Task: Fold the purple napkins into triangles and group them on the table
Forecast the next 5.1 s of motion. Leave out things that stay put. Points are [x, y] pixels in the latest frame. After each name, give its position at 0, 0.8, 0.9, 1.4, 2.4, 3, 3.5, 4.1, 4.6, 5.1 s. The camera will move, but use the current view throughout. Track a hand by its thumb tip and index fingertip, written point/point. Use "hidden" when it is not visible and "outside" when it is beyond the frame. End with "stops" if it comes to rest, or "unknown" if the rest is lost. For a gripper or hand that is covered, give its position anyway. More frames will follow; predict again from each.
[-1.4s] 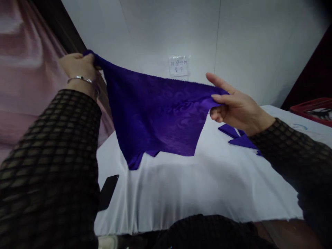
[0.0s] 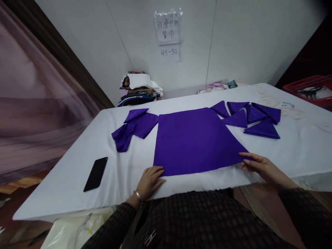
purple cloth napkin: [192, 140] [185, 159] [185, 157] [186, 147] stops
left hand: [164, 179]/[165, 171] [139, 175]/[140, 174] [143, 162]/[144, 163] [156, 139]/[154, 140] [151, 135]/[150, 136] [164, 141]/[162, 136] unknown
right hand: [244, 161]/[238, 154] [253, 162]/[251, 163] [239, 151]/[240, 153] [210, 127]/[214, 129] [212, 125]/[213, 126] [197, 135]/[196, 128] [199, 132]/[201, 126] [222, 149]/[224, 139] [190, 160]/[190, 148] [193, 160]/[193, 148]

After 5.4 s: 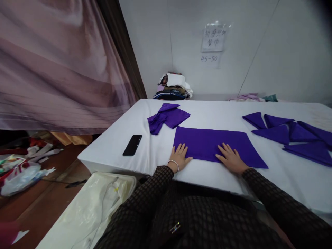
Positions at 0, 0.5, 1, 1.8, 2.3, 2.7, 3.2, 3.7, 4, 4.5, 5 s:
right hand: [215, 155]/[216, 146] [211, 158]/[209, 148] [241, 160]/[240, 150] [193, 139]/[194, 130] [235, 132]/[239, 128] [223, 149]/[222, 140] [208, 151]/[210, 140] [250, 158]/[254, 150] [252, 159]/[254, 152] [254, 161]/[256, 153] [251, 162]/[248, 153]

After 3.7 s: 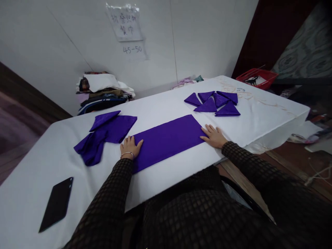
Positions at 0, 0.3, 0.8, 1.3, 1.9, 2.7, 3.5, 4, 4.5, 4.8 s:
left hand: [141, 140]/[133, 137] [172, 136]/[164, 130] [167, 150]/[157, 142] [139, 175]/[135, 163] [130, 169]/[137, 161] [117, 134]/[117, 131] [154, 139]/[149, 134] [157, 136]/[150, 132] [173, 132]/[167, 127] [138, 140]/[131, 137]
right hand: [200, 137]/[201, 128] [202, 137]/[202, 129] [204, 138]/[203, 130] [202, 139]/[198, 132] [203, 143]/[193, 139] [194, 108]/[192, 105] [155, 138]/[154, 131] [188, 122]/[189, 116] stops

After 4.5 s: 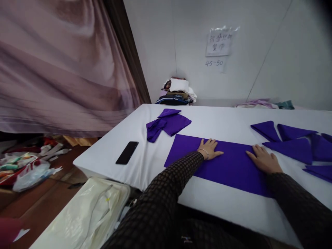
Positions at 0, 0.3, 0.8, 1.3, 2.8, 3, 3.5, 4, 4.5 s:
purple cloth napkin: [216, 161] [216, 161] [216, 161] [216, 161] [216, 161] [216, 161] [212, 158] [210, 156] [208, 156]
left hand: [223, 151]/[217, 142] [185, 140]/[181, 134] [182, 139]/[178, 133] [181, 138]/[178, 132] [173, 166]/[175, 160] [170, 165]/[172, 162] stops
right hand: [248, 152]/[251, 146] [248, 152]/[251, 145] [220, 147]/[223, 142] [232, 146]/[235, 141] [291, 194]/[279, 187] [286, 194]/[276, 188] [282, 194]/[274, 192] [273, 193]/[267, 190] [274, 192]/[269, 195]

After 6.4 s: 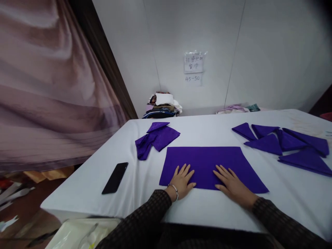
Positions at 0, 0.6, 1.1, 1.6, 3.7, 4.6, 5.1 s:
left hand: [196, 183]/[196, 170] [191, 154]/[187, 145] [189, 152]/[184, 144] [189, 151]/[184, 144] [190, 157]/[188, 152] [188, 158]/[186, 153] [191, 157]/[187, 149]
right hand: [217, 185]/[210, 170] [202, 162]/[201, 147] [222, 155]/[220, 143] [223, 157]/[221, 145] unknown

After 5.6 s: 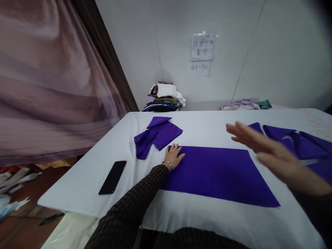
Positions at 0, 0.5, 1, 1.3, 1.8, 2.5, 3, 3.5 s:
left hand: [185, 154]/[182, 148] [185, 154]/[180, 146] [183, 154]/[179, 146] [184, 153]/[179, 145] [189, 159]/[186, 149] [186, 179]/[186, 170] [190, 184]/[190, 182] [193, 185]/[192, 183]
right hand: [239, 156]/[232, 133] [190, 157]/[192, 146] [232, 150]/[235, 143] [208, 169]/[207, 154] [225, 188]/[226, 170] [307, 217]/[295, 203] [273, 197]/[263, 194] [275, 192]/[269, 196]

